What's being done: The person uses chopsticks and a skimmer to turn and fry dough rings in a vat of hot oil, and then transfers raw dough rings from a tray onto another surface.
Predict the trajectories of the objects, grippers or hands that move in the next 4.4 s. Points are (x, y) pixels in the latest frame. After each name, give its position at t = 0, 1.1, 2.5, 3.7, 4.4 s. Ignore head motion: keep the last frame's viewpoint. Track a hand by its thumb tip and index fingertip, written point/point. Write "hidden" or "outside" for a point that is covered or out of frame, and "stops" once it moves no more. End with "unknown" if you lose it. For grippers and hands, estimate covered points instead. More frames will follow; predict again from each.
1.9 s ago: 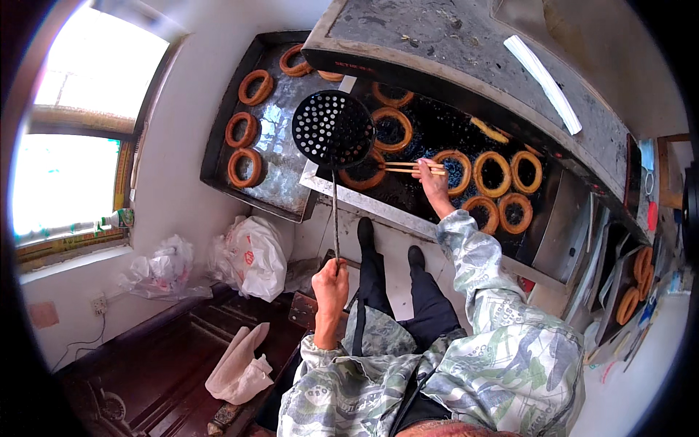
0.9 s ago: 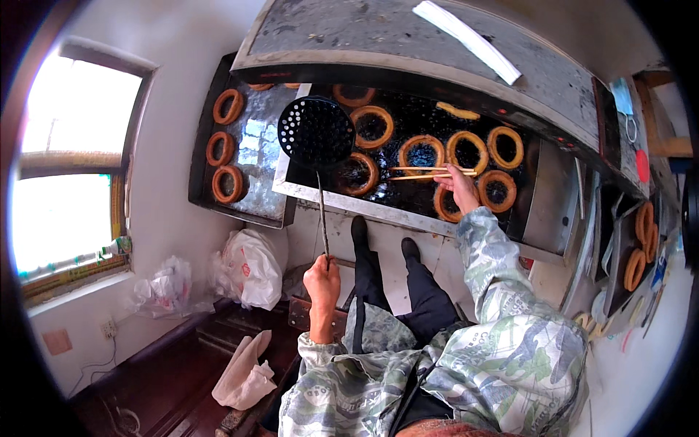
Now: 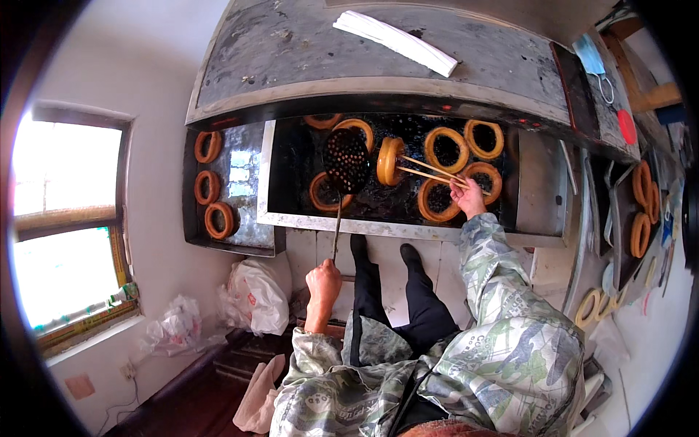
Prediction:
black perforated skimmer: (346, 163) (366, 162) (380, 164) (361, 165) (354, 167)
pair of wooden chopsticks: (434, 173) (461, 163) (492, 153) (471, 120) (485, 130)
fried dough ring: (389, 162) (405, 174) stops
fried dough ring: (446, 150) (440, 146) (388, 146) stops
left hand: (332, 266)/(331, 270) (341, 258)/(339, 261) (350, 260)/(345, 264) (346, 265)/(343, 267) (346, 268)/(342, 271)
right hand: (469, 176)/(459, 176) (482, 170)/(475, 167) (512, 172)/(507, 170) (480, 116)/(478, 115) (479, 118)/(478, 119)

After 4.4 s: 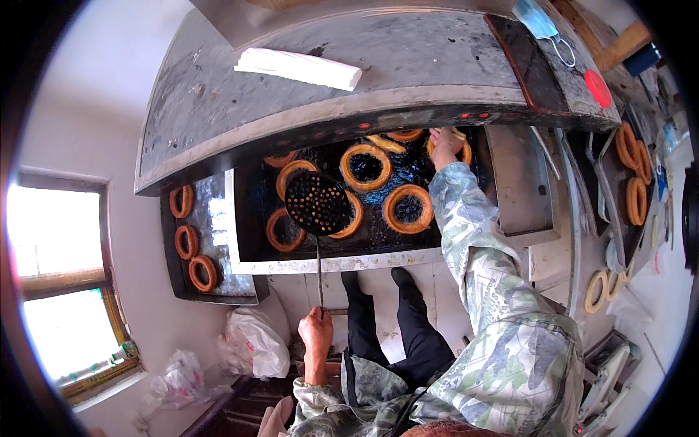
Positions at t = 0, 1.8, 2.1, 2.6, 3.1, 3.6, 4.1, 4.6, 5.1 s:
black perforated skimmer: (318, 204) (317, 203) (326, 199) (333, 192) (310, 204) (303, 202) (304, 203) (301, 203) (297, 206)
pair of wooden chopsticks: (455, 134) (477, 146) (491, 154) (475, 149) (460, 144) (443, 139) hidden hidden hidden
right hand: (446, 123)/(445, 125) (485, 140)/(478, 137) (503, 155)/(497, 151) (418, 115)/(426, 109) (412, 107)/(404, 107) (449, 129)/(441, 128) (426, 104)/(432, 98) (370, 106)/(373, 101) (381, 102)/(377, 102)

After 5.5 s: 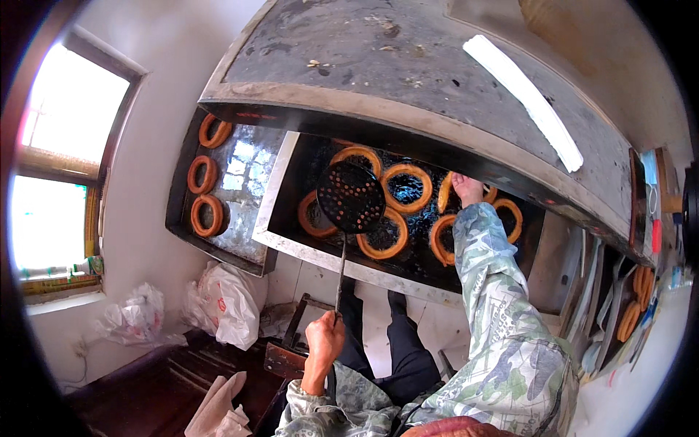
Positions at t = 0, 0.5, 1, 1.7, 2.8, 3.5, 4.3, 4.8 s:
black perforated skimmer: (351, 199) (362, 206) (351, 203) (332, 202) (320, 204) (320, 201) (346, 194) (366, 194)
pair of wooden chopsticks: hidden hidden (389, 138) (414, 155) (411, 180) (449, 194) (476, 218) (457, 209)
fried dough ring: (356, 167) (356, 167) (356, 167) (356, 167) (356, 167) (380, 175) (361, 152) (361, 152)
fried dough ring: (405, 188) (405, 188) (405, 188) (405, 188) (405, 188) (405, 188) (434, 195) (421, 186)
left hand: (340, 320)/(334, 324) (345, 324)/(339, 328) (341, 324)/(336, 329) (329, 323)/(325, 327) (321, 325)/(318, 329) (315, 321)/(312, 323) (319, 310)/(314, 314) (320, 298)/(314, 302)
right hand: (478, 161)/(470, 157) (500, 155)/(494, 154) (426, 128)/(419, 128) (424, 144)/(413, 141) (425, 176)/(420, 173) (469, 191)/(460, 189) (497, 217)/(489, 214) (480, 219)/(472, 216)

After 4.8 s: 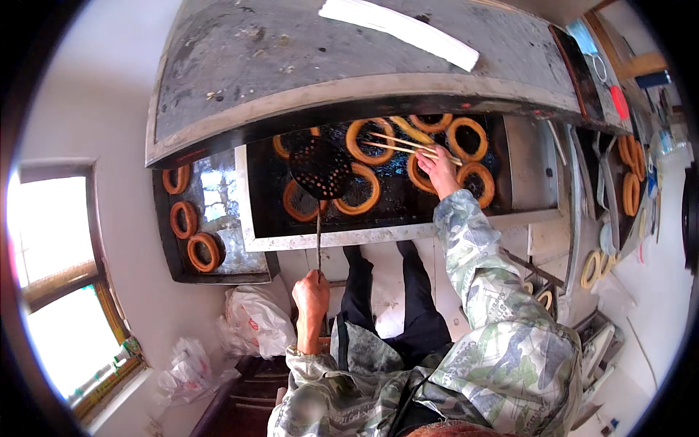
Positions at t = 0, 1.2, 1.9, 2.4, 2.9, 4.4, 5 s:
black perforated skimmer: (321, 169) (405, 170) (429, 171) (451, 176) (449, 176) (343, 167) (336, 169)
pair of wooden chopsticks: (413, 146) (518, 195) (491, 195) (526, 202) (514, 195) (514, 167) (560, 166)
fried dough ring: (474, 185) (468, 185) (441, 178) (466, 188) (425, 190) stops
fried dough ring: (370, 140) (350, 144) stops
left hand: (322, 276)/(319, 282) (381, 283)/(375, 286) (387, 270)/(381, 271) (405, 269)/(402, 268) (402, 270)/(399, 268) (351, 287)/(347, 292) (344, 289)/(341, 292)
right hand: (439, 146)/(429, 147) (533, 194)/(524, 192) (514, 196)/(505, 194) (543, 196)/(535, 196) (519, 188)/(515, 189) (526, 164)/(520, 160) (567, 157)/(565, 158)

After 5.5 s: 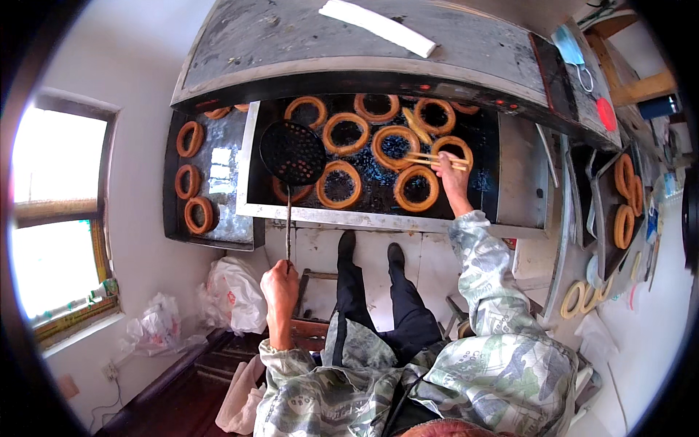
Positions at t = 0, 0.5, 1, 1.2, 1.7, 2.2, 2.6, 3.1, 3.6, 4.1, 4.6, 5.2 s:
black perforated skimmer: (293, 154) (269, 155) (272, 152) (284, 143) (305, 135) (309, 133) (299, 139) (294, 140) (307, 128) stops
pair of wooden chopsticks: (437, 161) (371, 139) (363, 139) (363, 145) (375, 153) (396, 144) (399, 135) (373, 153) (376, 146) (376, 136) stops
left hand: (291, 267)/(289, 270) (276, 264)/(274, 269) (274, 254)/(272, 258) (277, 240)/(275, 244) (282, 221)/(281, 223) (281, 219)/(280, 221) (274, 234)/(272, 235) (272, 233)/(270, 236) (269, 195)/(268, 199) (267, 193)/(266, 196) (267, 199)/(266, 201) (271, 205)/(268, 208)
right hand: (444, 155)/(442, 153) (380, 131)/(376, 128) (364, 131)/(362, 132) (363, 138)/(363, 137) (377, 147)/(375, 146) (399, 143)/(398, 139) (404, 133)/(401, 130) (379, 146)/(376, 145) (378, 137)/(377, 138) (377, 128)/(377, 130) stops

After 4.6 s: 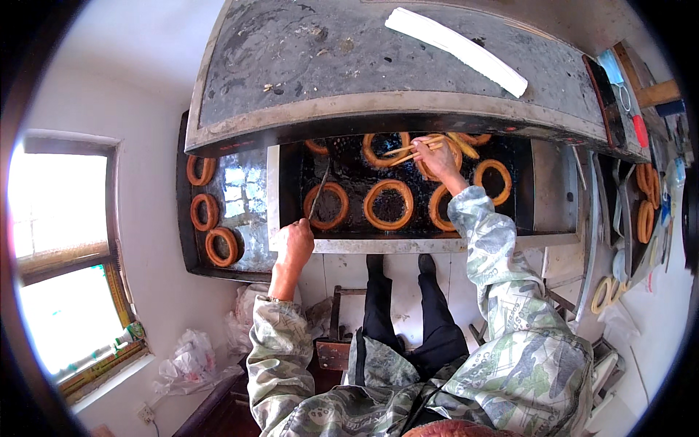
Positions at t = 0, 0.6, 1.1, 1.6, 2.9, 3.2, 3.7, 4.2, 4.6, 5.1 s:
black perforated skimmer: (343, 151) (337, 152) (326, 155) (295, 161) (328, 197) (341, 194) (342, 190) (257, 178) (208, 194) (205, 202)
pair of wooden chopsticks: (415, 147) (414, 148) (427, 152) (373, 191) (391, 169) (395, 164) (454, 167) (384, 136) (265, 158) (244, 177)
fried dough ring: (325, 205) (325, 205) (325, 205) (325, 205) (340, 187) (350, 185) (356, 178) (256, 162) (209, 183) (215, 178)
left hand: (305, 229)/(303, 231) (309, 236)/(306, 239) (303, 246)/(300, 249) (293, 272)/(291, 276) (316, 283)/(313, 286) (325, 288)/(329, 291) (345, 306)/(348, 307) (289, 304)/(296, 302) (242, 269)/(246, 274) (240, 269)/(239, 273)
right hand: (414, 142)/(412, 142) (415, 141)/(413, 141) (429, 143)/(423, 143) (373, 186)/(371, 186) (413, 157)/(401, 160) (412, 148)/(403, 150) (474, 162)/(462, 158) (415, 127)/(402, 125) (271, 148)/(270, 145) (243, 170)/(243, 166)

